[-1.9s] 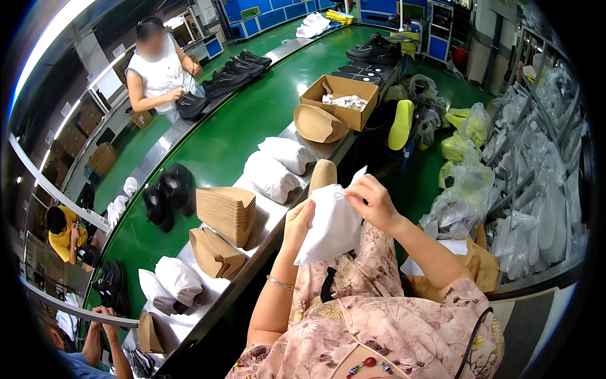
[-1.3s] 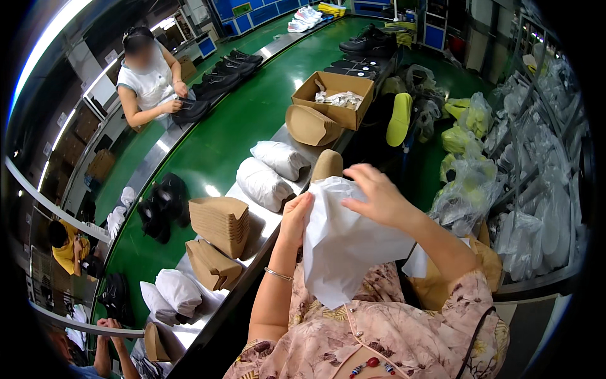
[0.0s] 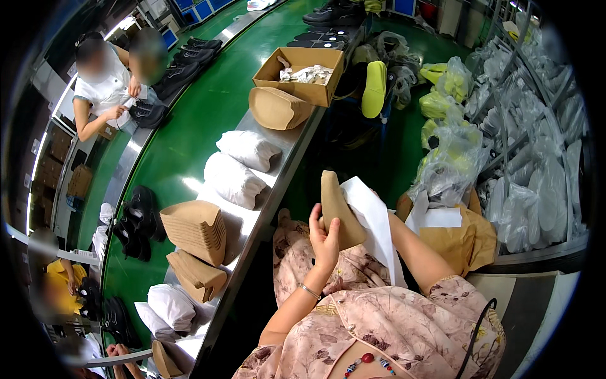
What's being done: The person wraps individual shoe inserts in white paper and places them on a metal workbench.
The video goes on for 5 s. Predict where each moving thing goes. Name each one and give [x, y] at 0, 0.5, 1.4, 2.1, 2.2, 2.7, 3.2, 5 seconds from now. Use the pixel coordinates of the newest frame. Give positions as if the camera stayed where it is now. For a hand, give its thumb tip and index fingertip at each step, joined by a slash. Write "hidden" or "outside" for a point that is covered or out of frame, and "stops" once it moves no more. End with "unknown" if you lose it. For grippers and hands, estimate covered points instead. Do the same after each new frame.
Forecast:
brown cardboard shoe insert: [338, 212] [320, 189] [313, 182] [309, 183] [312, 183] [310, 175] [320, 197] [315, 178]
white wrapping paper sheet: [373, 223] [349, 215] [333, 202] [333, 213] [336, 209] [332, 202] [328, 214] [324, 188]
left hand: [337, 219]/[325, 207] [337, 217]/[331, 207] [330, 212]/[327, 196] [330, 225]/[329, 211] [331, 225]/[330, 210] [318, 210]/[293, 183] [303, 185]/[303, 178] [296, 182]/[305, 178]
right hand: [351, 194]/[345, 193] [335, 201]/[327, 183] [329, 184]/[326, 177] [329, 223]/[314, 188] [328, 224]/[309, 184] [326, 208]/[327, 150] [325, 224]/[329, 167] [340, 90]/[348, 58]

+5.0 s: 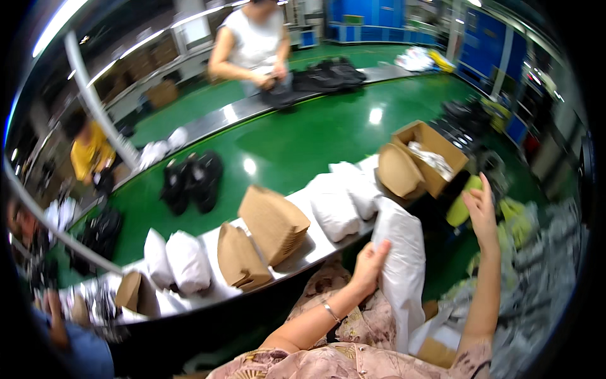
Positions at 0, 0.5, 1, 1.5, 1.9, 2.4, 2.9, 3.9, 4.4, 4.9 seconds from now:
brown cardboard shoe insert: [400, 248] [381, 260] [372, 264] [376, 252] [375, 250] [380, 261] [379, 271] [384, 252] [399, 241] [391, 236]
white wrapping paper sheet: [401, 261] [380, 275] [370, 275] [376, 265] [375, 264] [379, 273] [379, 274] [390, 263] [403, 249] [401, 243]
left hand: [385, 243]/[390, 243] [388, 270]/[365, 242] [368, 263]/[362, 245] [386, 266]/[355, 232] [360, 255]/[366, 249] [358, 254]/[373, 251] [361, 272]/[377, 261] [386, 254]/[388, 246] [403, 246]/[404, 240] [391, 239]/[399, 228]
right hand: [462, 194]/[476, 171] [398, 245]/[392, 245] [396, 247]/[388, 249] [405, 242]/[397, 246] [403, 237]/[395, 245] [408, 247]/[398, 238] [411, 261]/[396, 264] [404, 300]/[414, 253] [421, 283]/[437, 251] [451, 266]/[438, 254]

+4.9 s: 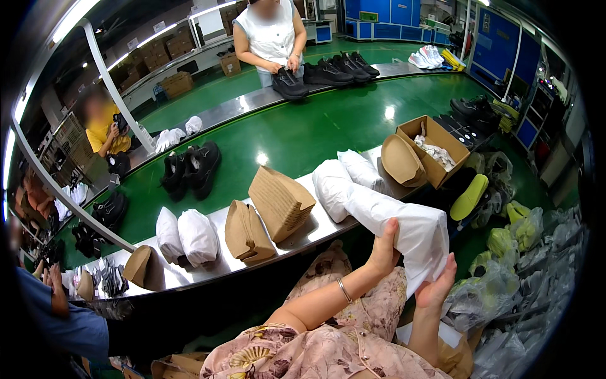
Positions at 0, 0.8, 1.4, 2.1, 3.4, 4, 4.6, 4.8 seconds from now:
brown cardboard shoe insert: [393, 218] [387, 211] [398, 220] [396, 217] [395, 167] [362, 181] [368, 176] [368, 176]
white wrapping paper sheet: [402, 226] [390, 214] [399, 220] [396, 217] [395, 167] [362, 181] [368, 176] [368, 176]
left hand: [392, 219]/[402, 212] [376, 207]/[395, 203] [374, 210]/[397, 208] [386, 228]/[412, 205] [368, 121]/[375, 135] [356, 153]/[346, 165] [322, 107]/[306, 97] [268, 145]/[256, 138]
right hand: [449, 253]/[438, 241] [441, 241]/[426, 225] [418, 247]/[418, 240] [440, 252]/[418, 231] [398, 195]/[425, 173] [362, 201]/[386, 185] [381, 198]/[393, 187] [316, 199]/[319, 189]

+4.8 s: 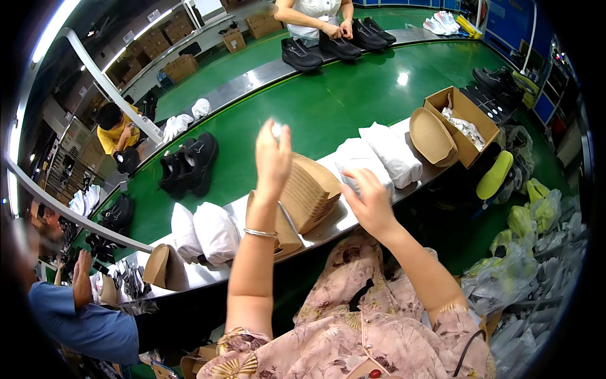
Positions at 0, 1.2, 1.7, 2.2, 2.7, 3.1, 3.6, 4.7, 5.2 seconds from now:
brown cardboard shoe insert: [308, 178] [373, 139] [441, 262] [425, 262] [426, 258] [348, 115] [244, 127] [430, 219] [428, 219]
white wrapping paper sheet: hidden hidden [470, 310] [436, 308] [439, 305] [453, 313] [475, 299] [456, 263] [434, 279]
left hand: [285, 128]/[271, 120] [298, 170]/[284, 155] [425, 253]/[426, 251] [416, 251]/[417, 253] [417, 248]/[418, 251] [301, 129]/[313, 119] [223, 137]/[235, 140] [421, 242]/[417, 230] [418, 247]/[411, 236]
right hand: [345, 188]/[348, 176] [402, 163]/[395, 155] [451, 274]/[445, 270] [451, 296]/[449, 300] [449, 300]/[448, 299] [484, 286]/[484, 285] [525, 254]/[529, 249] [406, 295]/[402, 288] [462, 240]/[458, 233]

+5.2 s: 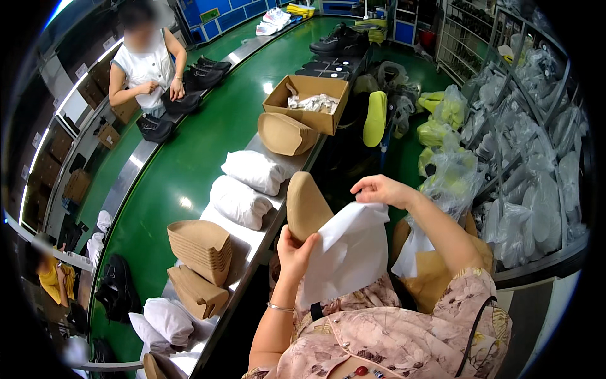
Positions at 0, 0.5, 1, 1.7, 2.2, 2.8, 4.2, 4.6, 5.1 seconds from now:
brown cardboard shoe insert: [307, 207] [306, 201] [324, 218] [332, 215] [330, 220] [322, 228] [317, 223] [330, 176] [282, 211]
white wrapping paper sheet: [347, 251] [360, 227] [350, 258] [341, 241] [339, 234] [336, 243] [331, 242] [320, 209] [288, 227]
left hand: [317, 233]/[306, 228] [314, 230]/[302, 226] [308, 226]/[313, 223] [306, 228]/[336, 226] [326, 230]/[339, 226] [318, 231]/[331, 224] [325, 246]/[330, 243] [332, 235]/[305, 215] [268, 222]/[275, 208]
right hand: [358, 199]/[354, 195] [375, 192]/[362, 213] [363, 244]/[352, 245] [330, 176]/[326, 175] [319, 186]/[317, 182] [327, 204]/[322, 202] [316, 242]/[310, 183] [325, 184]/[353, 137] [297, 203]/[295, 186]

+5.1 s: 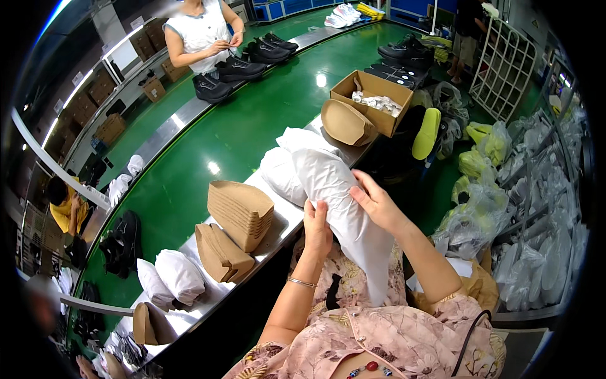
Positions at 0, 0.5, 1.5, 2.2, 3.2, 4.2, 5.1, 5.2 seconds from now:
brown cardboard shoe insert: [333, 194] [343, 201] [343, 178] [327, 177] [325, 181] [329, 189] [355, 207] [354, 207]
white wrapping paper sheet: [343, 208] [346, 216] [361, 197] [328, 178] [325, 181] [329, 189] [355, 207] [354, 207]
left hand: [318, 201]/[324, 191] [316, 208]/[341, 198] [343, 194]/[355, 180] [316, 184]/[331, 168] [312, 199]/[347, 176] [346, 221]/[335, 193] [368, 245]/[359, 211] [364, 237]/[358, 207]
right hand: [353, 189]/[351, 173] [372, 193]/[361, 195] [426, 181]/[398, 168] [373, 203]/[368, 194] [362, 215]/[353, 194] [398, 203]/[380, 207] [387, 213]/[370, 212] [382, 218]/[368, 216]

